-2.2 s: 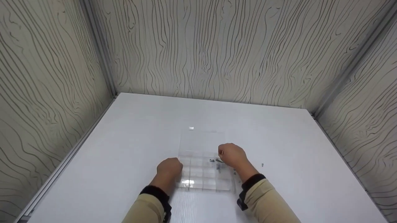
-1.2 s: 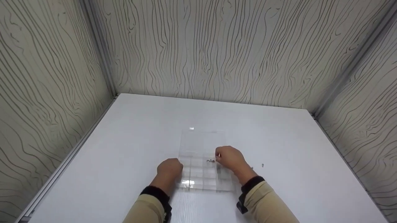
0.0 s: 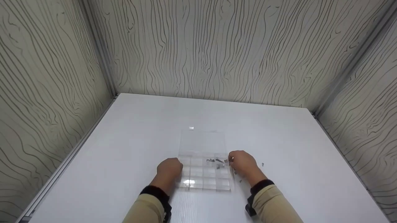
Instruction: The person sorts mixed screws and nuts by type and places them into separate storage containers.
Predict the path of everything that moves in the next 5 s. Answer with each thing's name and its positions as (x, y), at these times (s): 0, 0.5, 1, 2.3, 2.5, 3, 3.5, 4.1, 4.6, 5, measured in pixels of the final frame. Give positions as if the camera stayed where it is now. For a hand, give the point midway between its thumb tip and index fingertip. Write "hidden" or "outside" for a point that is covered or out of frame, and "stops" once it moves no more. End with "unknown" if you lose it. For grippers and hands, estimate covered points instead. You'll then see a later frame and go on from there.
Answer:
right hand: (234, 168) (234, 168) (237, 168) (218, 162) (220, 162) (232, 160) (236, 170) (235, 172) (237, 168) (229, 161)

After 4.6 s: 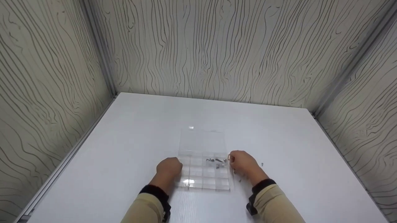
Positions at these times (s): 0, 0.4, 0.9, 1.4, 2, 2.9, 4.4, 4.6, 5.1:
right hand: (236, 168) (229, 161) (219, 164) (227, 163) (237, 168) (239, 168) (235, 164) (239, 169) (240, 174)

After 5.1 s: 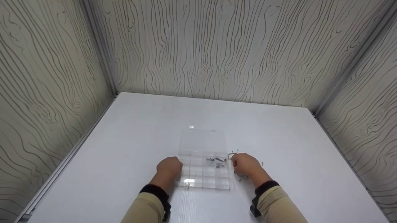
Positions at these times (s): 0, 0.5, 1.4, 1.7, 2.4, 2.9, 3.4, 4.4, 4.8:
small metal nut: (235, 172) (235, 172) (235, 172) (235, 172) (235, 172) (236, 172) (236, 172) (224, 156) (215, 156)
right hand: (240, 174) (239, 168) (219, 162) (219, 162) (236, 167) (240, 177) (240, 178) (228, 162) (220, 162)

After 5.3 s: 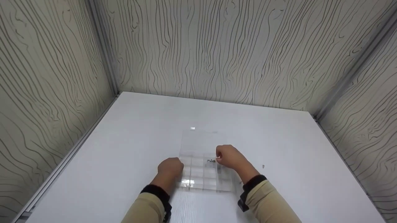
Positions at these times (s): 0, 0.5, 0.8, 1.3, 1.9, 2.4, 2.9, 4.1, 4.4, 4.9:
dark metal bolt: hidden hidden hidden (238, 164) (239, 161) (225, 158) (220, 160) hidden hidden hidden
right hand: (222, 164) (237, 164) (242, 166) (244, 172) (243, 168) (232, 165) (232, 165) (249, 175) (249, 174) (246, 172)

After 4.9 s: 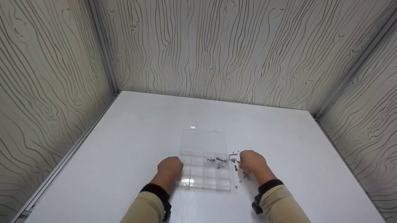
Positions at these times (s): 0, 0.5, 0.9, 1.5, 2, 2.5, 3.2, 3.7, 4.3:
short dark bolt: (236, 168) (232, 164) (231, 164) (233, 163) (228, 156) (224, 160) hidden hidden hidden
right hand: (245, 171) (237, 172) (235, 170) (239, 171) (234, 164) (230, 165) (242, 179) (239, 190) (240, 191)

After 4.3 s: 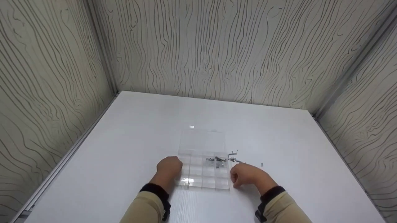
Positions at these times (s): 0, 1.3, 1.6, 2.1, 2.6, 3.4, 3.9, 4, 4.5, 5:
silver hex nut: (235, 186) (220, 155) (215, 153) hidden hidden hidden hidden hidden hidden hidden
long metal bolt: (241, 162) hidden hidden hidden hidden (239, 162) (240, 161) (240, 161) (230, 155) (222, 158)
left hand: (178, 180) (179, 177) (179, 176) (180, 177) (181, 175) (182, 173) (179, 180) (180, 179) (181, 173) (180, 176)
right hand: (239, 190) (224, 163) (219, 160) (225, 158) (238, 158) (243, 168) (244, 167) (244, 166) (234, 163) (229, 163)

